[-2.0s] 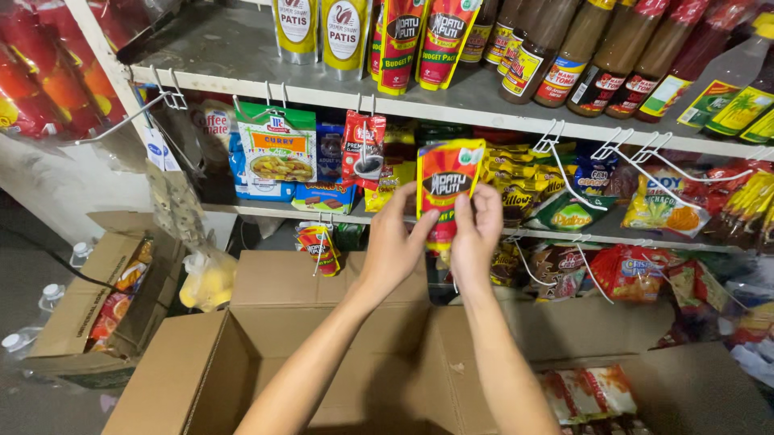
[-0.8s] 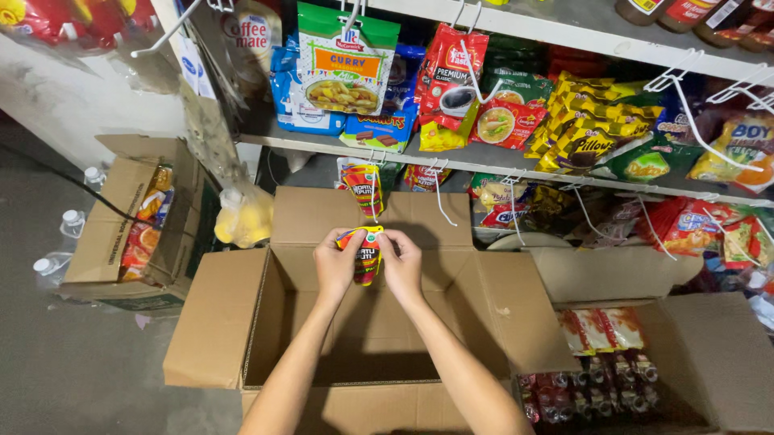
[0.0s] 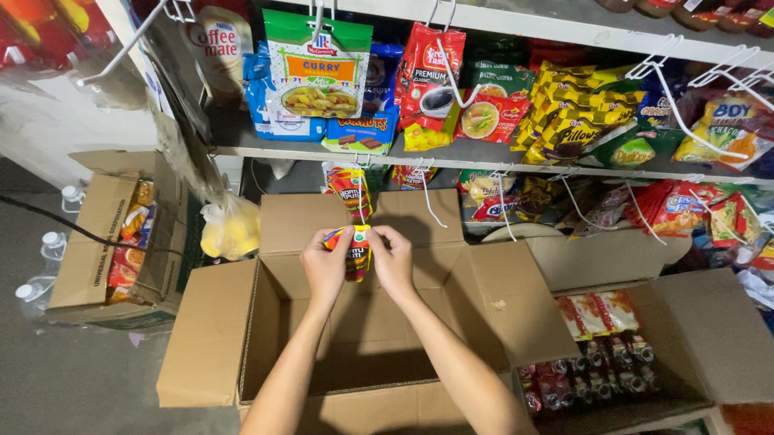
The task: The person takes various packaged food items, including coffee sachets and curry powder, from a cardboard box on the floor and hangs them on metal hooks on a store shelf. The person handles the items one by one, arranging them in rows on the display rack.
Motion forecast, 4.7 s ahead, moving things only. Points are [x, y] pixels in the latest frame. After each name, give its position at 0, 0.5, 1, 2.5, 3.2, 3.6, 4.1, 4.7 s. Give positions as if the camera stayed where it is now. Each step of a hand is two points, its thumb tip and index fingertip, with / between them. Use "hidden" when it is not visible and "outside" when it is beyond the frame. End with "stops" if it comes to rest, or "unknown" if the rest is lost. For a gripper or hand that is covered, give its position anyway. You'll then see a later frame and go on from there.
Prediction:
red and yellow Datu Puti pouch: [354, 251] [352, 208] [357, 193] hidden hidden hidden hidden hidden
left hand: [349, 229]/[345, 234] [349, 195]/[341, 203] [344, 180]/[322, 177] outside [643, 431]/[634, 424] [591, 394]/[582, 392] [562, 360]/[546, 345] [579, 368]/[561, 364]
right hand: [369, 233]/[366, 235] [365, 201]/[364, 204] [372, 192]/[373, 191] [652, 432]/[641, 424] [630, 421]/[621, 422] [638, 388]/[630, 388] [575, 359]/[569, 350] [584, 365]/[576, 364]

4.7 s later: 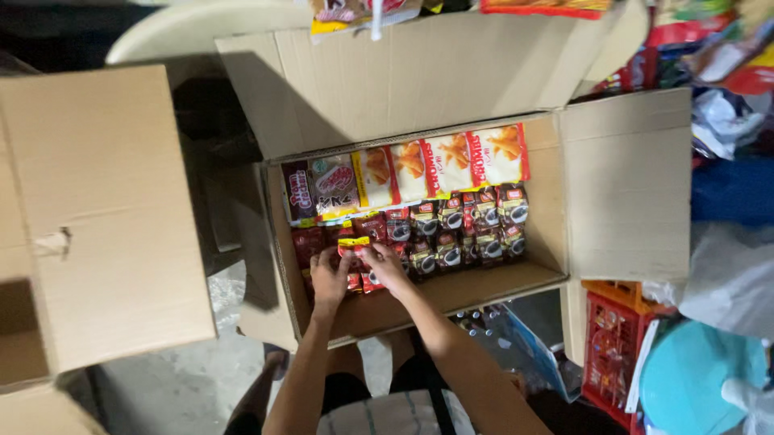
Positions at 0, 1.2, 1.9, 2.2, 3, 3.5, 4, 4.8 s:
red Nescafe sachet with yellow top: [353, 260] outside hidden hidden hidden outside outside outside
left hand: [348, 254]/[333, 247] outside/[744, 142] unknown
right hand: [363, 248]/[367, 244] outside unknown

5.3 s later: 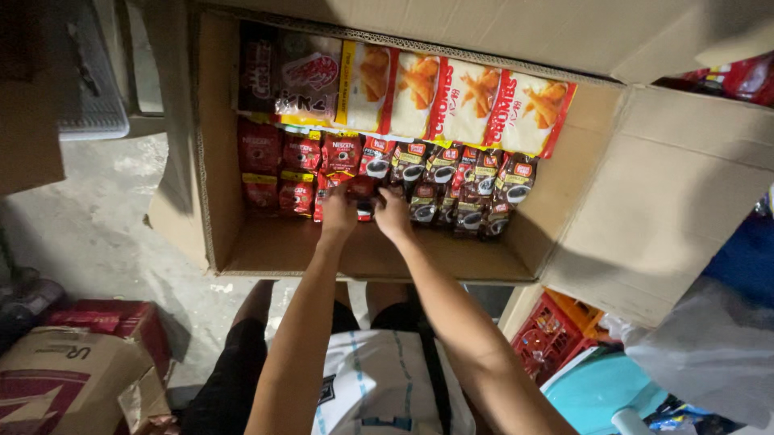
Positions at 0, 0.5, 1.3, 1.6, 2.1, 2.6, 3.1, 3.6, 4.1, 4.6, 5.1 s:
red Great Taste Premium coffee sachet: [363, 202] [363, 211] [492, 280] outside hidden hidden hidden hidden hidden hidden hidden
left hand: [350, 200]/[350, 183] [348, 200]/[340, 186] [476, 242]/[468, 239] [744, 315]/[699, 270] unknown
right hand: [374, 197]/[379, 185] [373, 203]/[380, 202] [521, 241]/[503, 224] outside/[733, 262] unknown

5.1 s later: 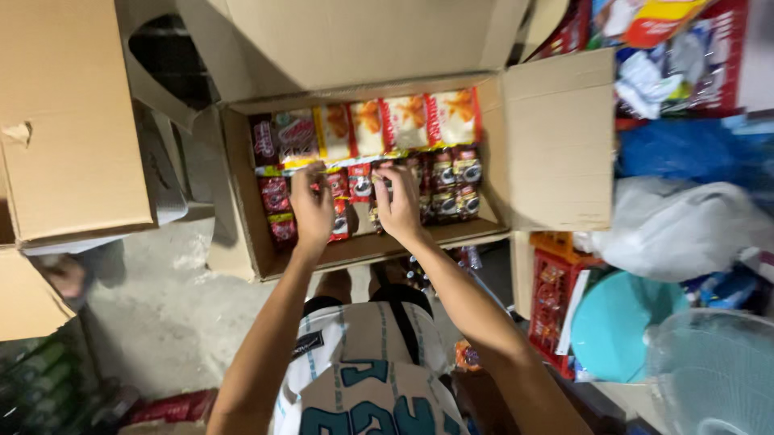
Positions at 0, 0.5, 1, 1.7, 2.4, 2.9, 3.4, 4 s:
red Great Taste Premium coffee sachet: [340, 221] [340, 221] [336, 199] [368, 274] [679, 341] hidden hidden outside
left hand: [323, 182]/[318, 165] [327, 200]/[324, 193] [339, 199]/[328, 193] [361, 226]/[356, 231] [541, 160]/[542, 153] unknown
right hand: [379, 182]/[382, 173] [352, 197]/[358, 190] [349, 194]/[354, 200] [374, 228]/[375, 226] [598, 151]/[579, 152] unknown

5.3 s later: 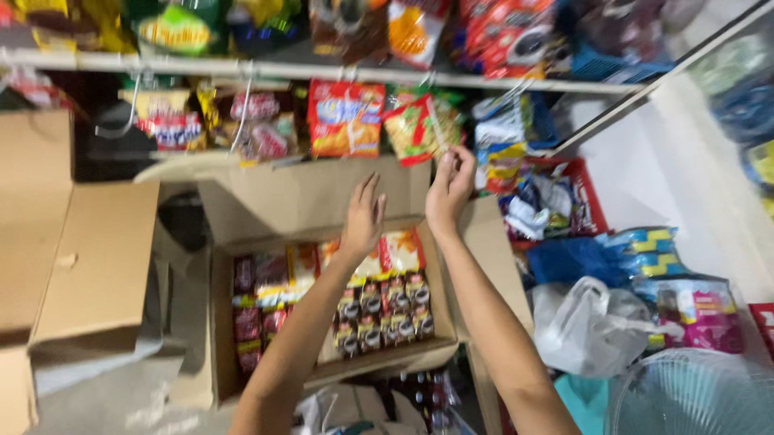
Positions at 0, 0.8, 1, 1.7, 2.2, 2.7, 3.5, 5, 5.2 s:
red Nescafe sachet with yellow top: hidden [281, 325] [274, 323] [283, 337] [350, 284] [448, 202] [518, 68] [484, 93] [484, 93]
left hand: [383, 197]/[376, 176] [253, 319]/[249, 308] [253, 329]/[252, 321] [267, 321]/[259, 324] [340, 276]/[341, 272] [440, 189]/[437, 187] [529, 12]/[511, 21] [446, 76]/[434, 43] [400, 183]/[398, 158]
right hand: [449, 155]/[453, 147] [292, 309]/[300, 305] [284, 320]/[289, 315] [288, 339]/[291, 326] [358, 280]/[362, 271] [467, 196]/[466, 190] [577, 9]/[564, 24] [539, 82]/[524, 61] [488, 179]/[491, 165]

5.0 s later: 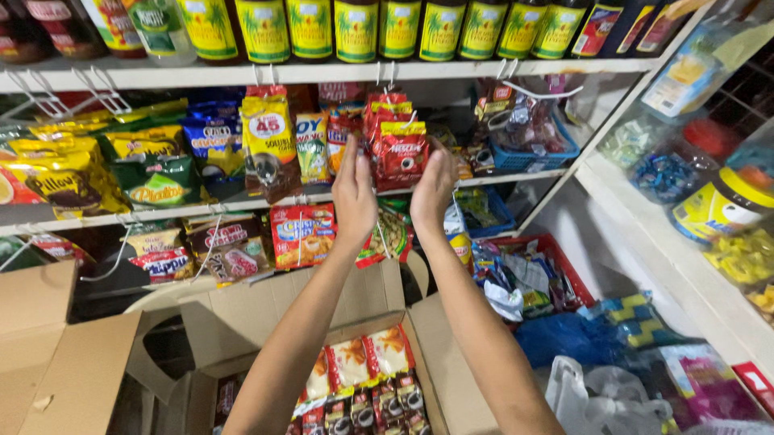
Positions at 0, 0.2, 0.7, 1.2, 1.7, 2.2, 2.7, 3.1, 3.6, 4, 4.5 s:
red Nescafe sachet with yellow top: hidden hidden hidden outside outside outside [308, 400] [350, 333] [399, 234] [399, 220] [396, 213]
left hand: [361, 160]/[351, 139] [343, 252]/[340, 231] [265, 405]/[266, 398] outside outside outside [300, 402]/[299, 397] [335, 335]/[318, 305] [388, 240]/[377, 195] [393, 216]/[377, 170] [394, 211]/[380, 169]
right hand: [440, 153]/[430, 141] [425, 239]/[428, 227] [324, 396]/[328, 387] outside [289, 434]/[294, 423] outside [316, 389]/[318, 392] [364, 315]/[374, 289] [417, 217]/[424, 190] [422, 191]/[418, 167] [419, 189]/[413, 171]

